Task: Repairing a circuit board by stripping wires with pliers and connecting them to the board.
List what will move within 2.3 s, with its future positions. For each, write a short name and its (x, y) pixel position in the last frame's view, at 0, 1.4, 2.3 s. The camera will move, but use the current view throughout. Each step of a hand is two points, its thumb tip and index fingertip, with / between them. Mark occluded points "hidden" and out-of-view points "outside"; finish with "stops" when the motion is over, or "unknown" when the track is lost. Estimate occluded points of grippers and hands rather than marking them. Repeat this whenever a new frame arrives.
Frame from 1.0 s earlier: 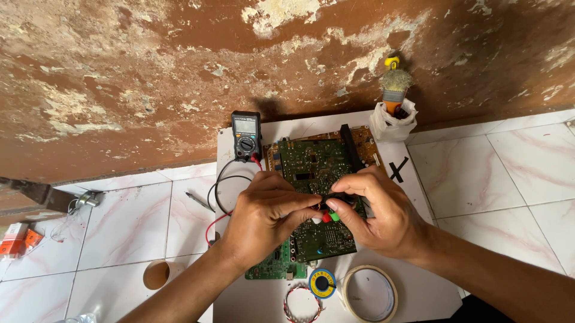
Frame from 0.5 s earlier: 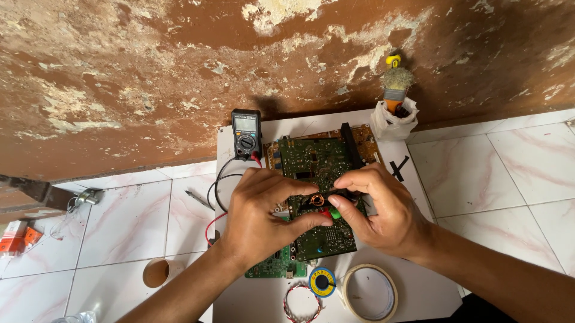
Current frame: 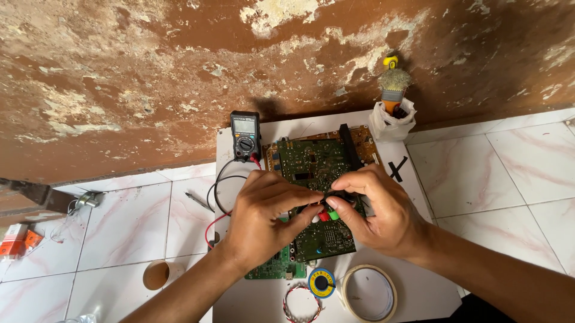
right hand: (334, 202)/(339, 185) (332, 202)/(333, 190) (330, 206)/(329, 194)

